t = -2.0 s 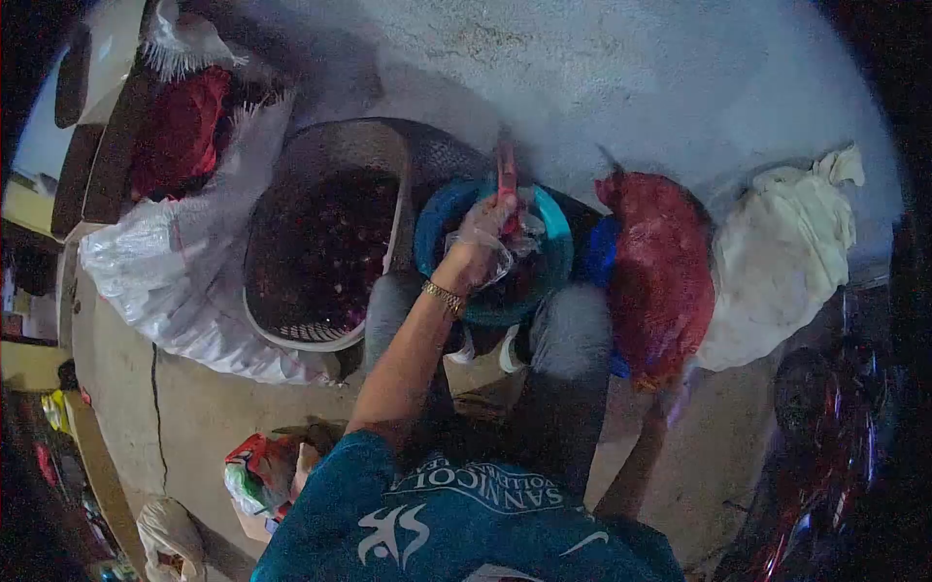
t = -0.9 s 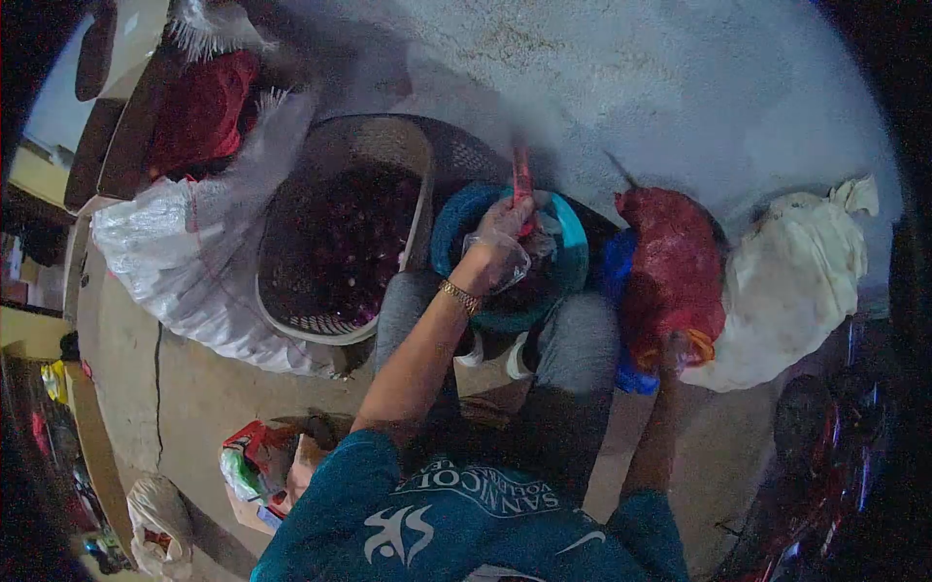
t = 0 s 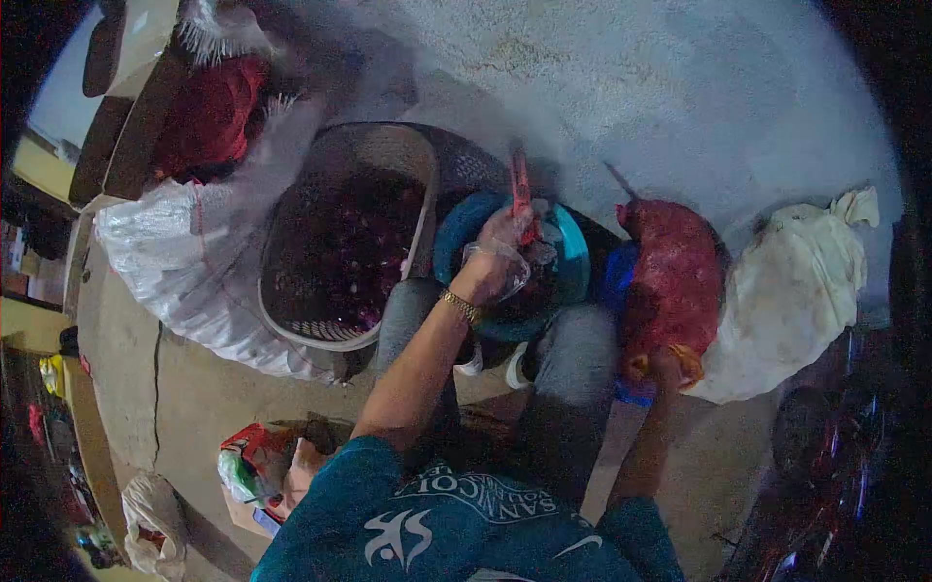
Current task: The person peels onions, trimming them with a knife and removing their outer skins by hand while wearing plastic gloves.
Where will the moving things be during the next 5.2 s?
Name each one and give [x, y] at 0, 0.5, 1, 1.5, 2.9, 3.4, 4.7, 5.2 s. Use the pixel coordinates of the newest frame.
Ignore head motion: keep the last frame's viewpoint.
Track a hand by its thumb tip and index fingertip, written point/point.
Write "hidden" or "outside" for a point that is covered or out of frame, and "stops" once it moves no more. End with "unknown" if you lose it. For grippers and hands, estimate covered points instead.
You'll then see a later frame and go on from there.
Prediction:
red-handled knife: [521, 192] [522, 193] [522, 190] [530, 191] [578, 203] [560, 204] [580, 205] [572, 197]
red onion: hidden hidden hidden [573, 237] [495, 193] [514, 200] stops
left hand: [531, 210]/[543, 212] [530, 210]/[542, 215] [529, 211]/[540, 209] [533, 218]/[544, 221] [519, 203]/[502, 174] [498, 182]/[524, 181] [535, 213]/[532, 191] [530, 214]/[518, 181]
right hand: [656, 347]/[662, 345] [657, 367]/[660, 366] [689, 412]/[704, 402] [584, 221]/[568, 219] [585, 194]/[563, 198] [531, 209]/[537, 202] [567, 201]/[558, 204] [549, 198]/[553, 199]

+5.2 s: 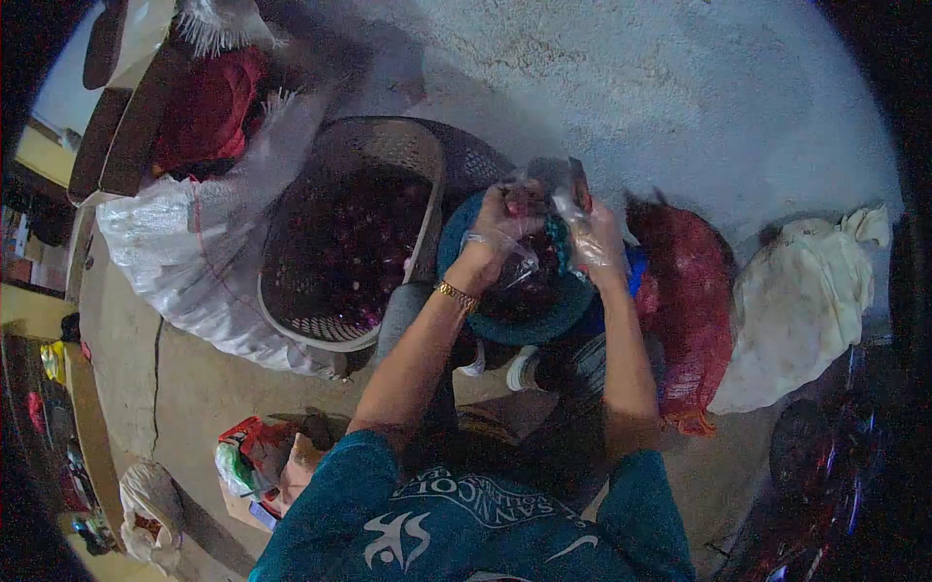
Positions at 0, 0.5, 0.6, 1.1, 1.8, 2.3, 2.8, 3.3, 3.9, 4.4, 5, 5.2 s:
red-handled knife: [584, 204] [588, 204] [584, 205] [579, 218] [577, 219] [565, 207] [566, 209] [571, 212] [567, 214] [583, 211] stops
red onion: [521, 202] [521, 205] [515, 199] [506, 192] [500, 191] [528, 195] [520, 207] [520, 200] [510, 203] [514, 194] [529, 201] [533, 205]
left hand: [539, 221]/[529, 186] [541, 229]/[535, 185] [531, 221]/[526, 182] [486, 170]/[511, 166] [518, 188]/[509, 167] [504, 167]/[539, 170] [521, 185]/[532, 178] [533, 190]/[531, 175] [513, 176]/[523, 174] [482, 162]/[524, 168] [512, 165]/[543, 183] [514, 165]/[548, 186]
right hand: [560, 205]/[564, 205] [558, 203]/[563, 214] [559, 207]/[566, 214] [573, 198]/[568, 205] [576, 193]/[564, 202] [534, 201]/[543, 188] [537, 202]/[543, 215] [546, 207]/[547, 220] [541, 213]/[547, 228] [586, 199]/[569, 201] [531, 233]/[566, 203] [533, 237]/[571, 201]

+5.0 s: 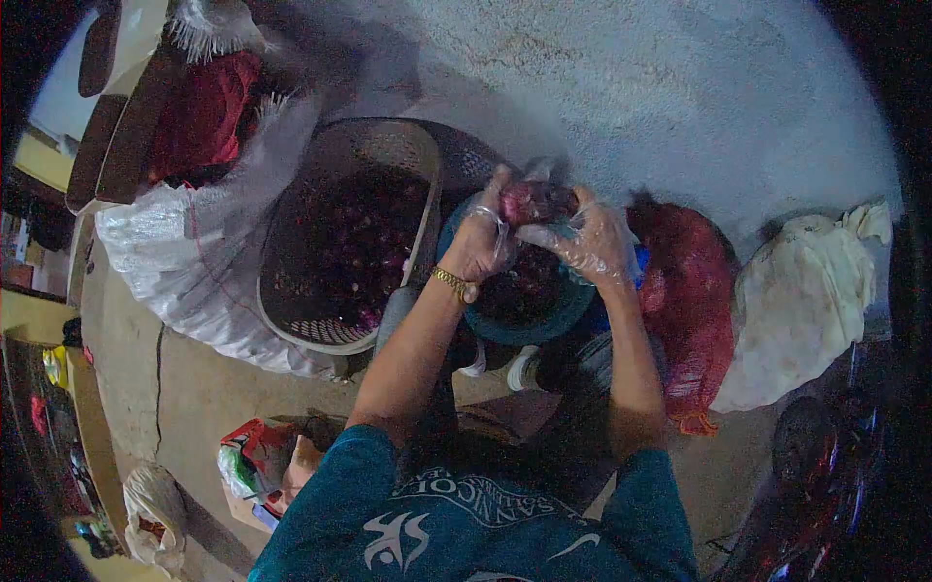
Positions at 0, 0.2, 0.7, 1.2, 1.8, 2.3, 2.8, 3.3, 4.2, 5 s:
red-handled knife: [572, 207] [574, 212] [564, 213] [590, 214] [578, 209] [569, 216] [572, 217] [568, 215] stops
left hand: [508, 166]/[540, 183] [511, 166]/[545, 186] [510, 165]/[554, 190] [494, 166]/[536, 177] [514, 168]/[550, 189] [517, 170]/[554, 192] [520, 170]/[553, 194] [522, 169]/[552, 190] [523, 185]/[541, 190] [486, 170]/[515, 170]
right hand: [528, 235]/[564, 204] [530, 239]/[569, 202] [534, 231]/[562, 204] [590, 195]/[577, 199] [538, 235]/[574, 206] [535, 237]/[572, 210] [540, 236]/[577, 206] [539, 222]/[570, 211] [535, 218]/[562, 218] [569, 203]/[584, 212]

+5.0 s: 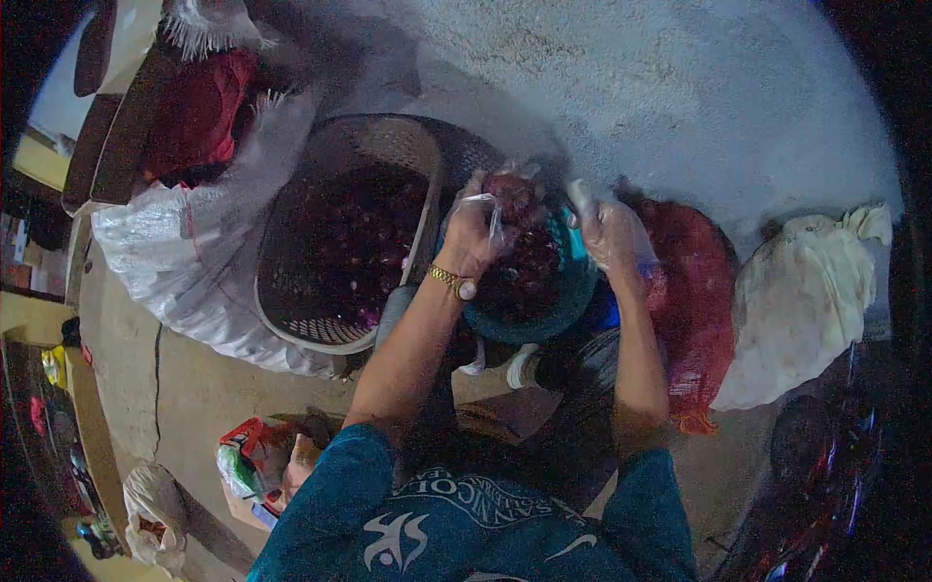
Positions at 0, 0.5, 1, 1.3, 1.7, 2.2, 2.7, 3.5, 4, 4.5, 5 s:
red-handled knife: [565, 210] [565, 208] [564, 213] [562, 213] [562, 213] [552, 214] [555, 219] [551, 220] [548, 218] stops
red onion: [511, 196] [529, 204] [532, 209] [532, 209] [530, 209] [522, 206] [523, 209] [517, 211] [501, 200] [501, 199] [511, 206]
left hand: [486, 168]/[516, 169] [515, 170]/[546, 179] [518, 170]/[551, 190] [517, 168]/[549, 194] [513, 168]/[551, 192] [500, 170]/[535, 189] [507, 183]/[531, 189] [499, 183]/[525, 189] [474, 184]/[502, 183] [466, 179]/[502, 181] [493, 185]/[521, 187]
right hand: [570, 202]/[584, 211] [532, 235]/[571, 214] [535, 238]/[575, 210] [534, 242]/[570, 199] [535, 241]/[573, 205] [527, 230]/[565, 213] [528, 232]/[568, 212] [517, 234]/[563, 219] [515, 225]/[541, 221] [512, 223]/[537, 220] [524, 223]/[548, 216]

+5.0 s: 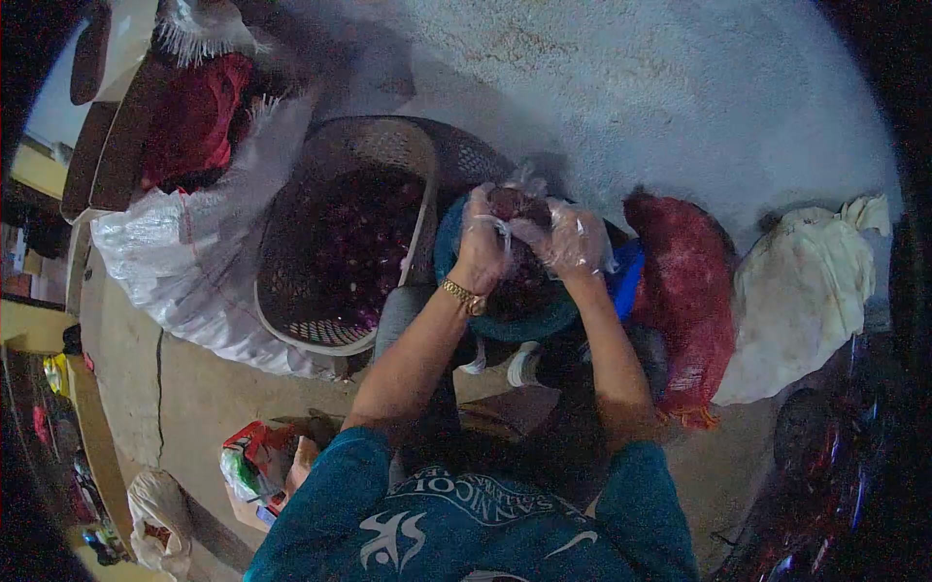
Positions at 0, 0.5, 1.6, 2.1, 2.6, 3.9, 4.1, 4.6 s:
left hand: [489, 185]/[516, 186] [475, 182]/[498, 179] [486, 185]/[511, 185] [490, 175]/[510, 172] [475, 185]/[501, 186] [488, 173]/[520, 174] [489, 172]/[520, 174] [490, 167]/[504, 167]
right hand: [520, 221]/[545, 214] [523, 219]/[531, 225] [518, 221]/[543, 219] [530, 214]/[530, 225] [510, 220]/[529, 221] [506, 218]/[541, 212] [505, 222]/[536, 217] [524, 221]/[527, 221]

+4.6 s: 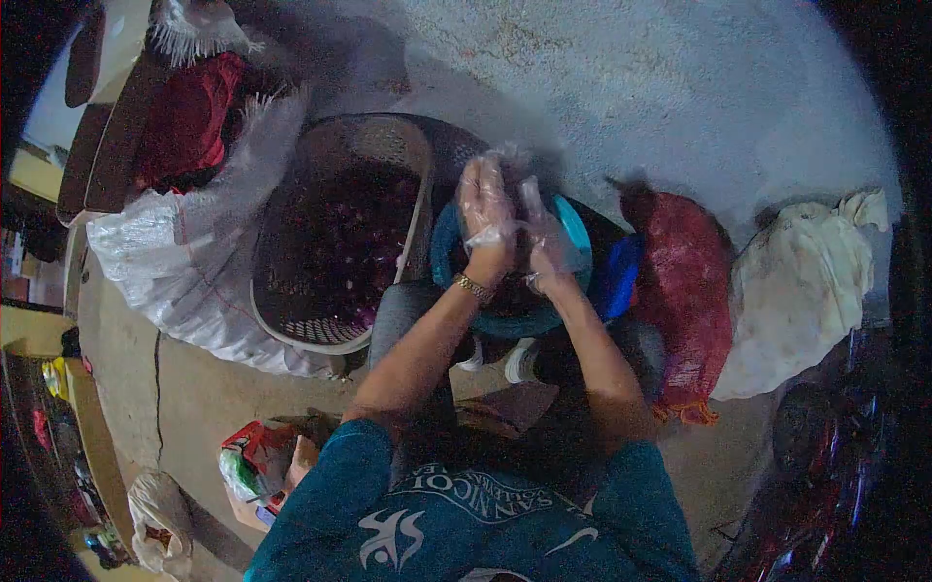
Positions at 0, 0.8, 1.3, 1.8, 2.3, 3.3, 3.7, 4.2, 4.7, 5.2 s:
red onion: [507, 189] [494, 191] [504, 187] [504, 194] [498, 184] [510, 198] [515, 206] [495, 200] [492, 201] [501, 193]
right hand: [520, 217]/[523, 216] [510, 220]/[526, 215] [523, 208]/[533, 213] [505, 218]/[547, 202] [516, 208]/[524, 219] [509, 221]/[551, 197] [519, 231]/[557, 205] [519, 217]/[536, 212] [517, 218]/[531, 209] [515, 209]/[527, 207]

